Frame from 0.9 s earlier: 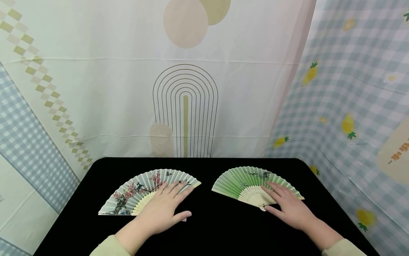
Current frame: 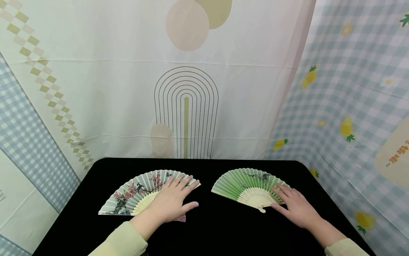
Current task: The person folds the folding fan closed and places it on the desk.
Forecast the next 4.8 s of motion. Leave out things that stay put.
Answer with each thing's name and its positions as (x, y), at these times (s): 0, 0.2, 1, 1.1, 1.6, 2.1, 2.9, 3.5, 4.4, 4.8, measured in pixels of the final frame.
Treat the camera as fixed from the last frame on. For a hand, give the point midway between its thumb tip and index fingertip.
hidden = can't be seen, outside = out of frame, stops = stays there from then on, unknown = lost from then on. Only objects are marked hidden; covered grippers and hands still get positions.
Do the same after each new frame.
left hand: (200, 192) (201, 190) (205, 183) (205, 182) unknown
right hand: (272, 195) (272, 195) (276, 191) (276, 191) (282, 190) (286, 189) stops

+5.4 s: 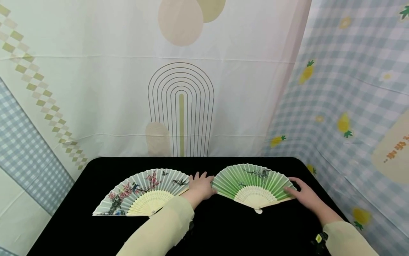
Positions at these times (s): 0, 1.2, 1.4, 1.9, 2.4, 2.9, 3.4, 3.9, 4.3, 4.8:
green folding fan: (254, 185) (254, 187) (254, 187) (254, 187) (254, 187) (255, 186) (254, 182) (251, 179) (251, 177) (250, 174)
left hand: (217, 184) (217, 184) (217, 184) (217, 183) (218, 182) (218, 179) (218, 172) (216, 170) (213, 169) (212, 170)
right hand: (287, 183) (289, 180) (289, 180) (290, 179) (290, 178) (291, 177) (290, 175) (289, 172) (288, 170) (288, 169)

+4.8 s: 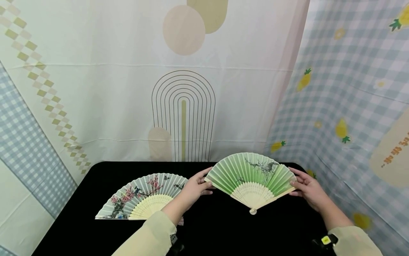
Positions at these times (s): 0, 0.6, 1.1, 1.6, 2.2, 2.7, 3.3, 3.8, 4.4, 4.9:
green folding fan: (251, 178) (249, 178) (245, 174) (244, 173) (243, 173) (243, 173) (242, 175) (241, 178) (239, 180) (238, 182)
left hand: (214, 174) (212, 174) (206, 170) stops
right hand: (289, 173) (287, 174) (286, 172) (286, 171) (286, 172) (286, 170) (283, 170) (278, 169) (273, 169) (271, 169)

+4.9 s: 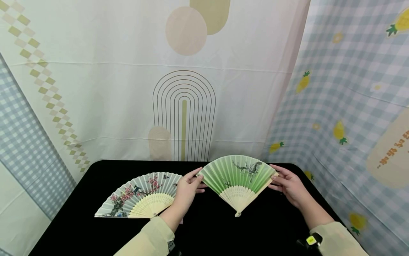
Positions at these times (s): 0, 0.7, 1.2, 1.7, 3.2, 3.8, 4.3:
right hand: (270, 170) (268, 169) (266, 169) (264, 168) (262, 166) stops

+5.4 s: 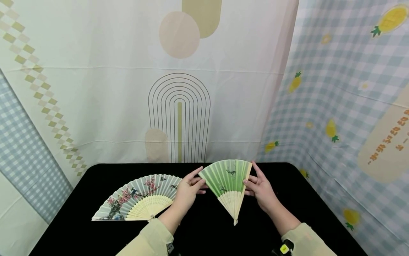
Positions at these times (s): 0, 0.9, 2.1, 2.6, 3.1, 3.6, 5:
green folding fan: (229, 187) (226, 190) (224, 191) (225, 193) (223, 195) (223, 196) (222, 200)
left hand: (205, 173) (205, 173) (206, 174) (207, 175) (209, 176) (209, 177) (212, 179)
right hand: (250, 170) (243, 172) (240, 172) (239, 174) (236, 175) (234, 177) (231, 180)

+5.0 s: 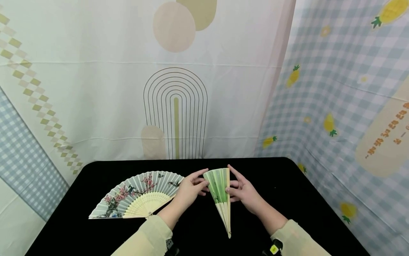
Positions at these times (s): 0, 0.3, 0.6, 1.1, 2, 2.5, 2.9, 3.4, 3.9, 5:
right hand: (229, 176) (227, 177) (226, 177) (224, 177) (222, 179) (220, 179) (219, 179) (218, 180) (217, 181) (218, 185)

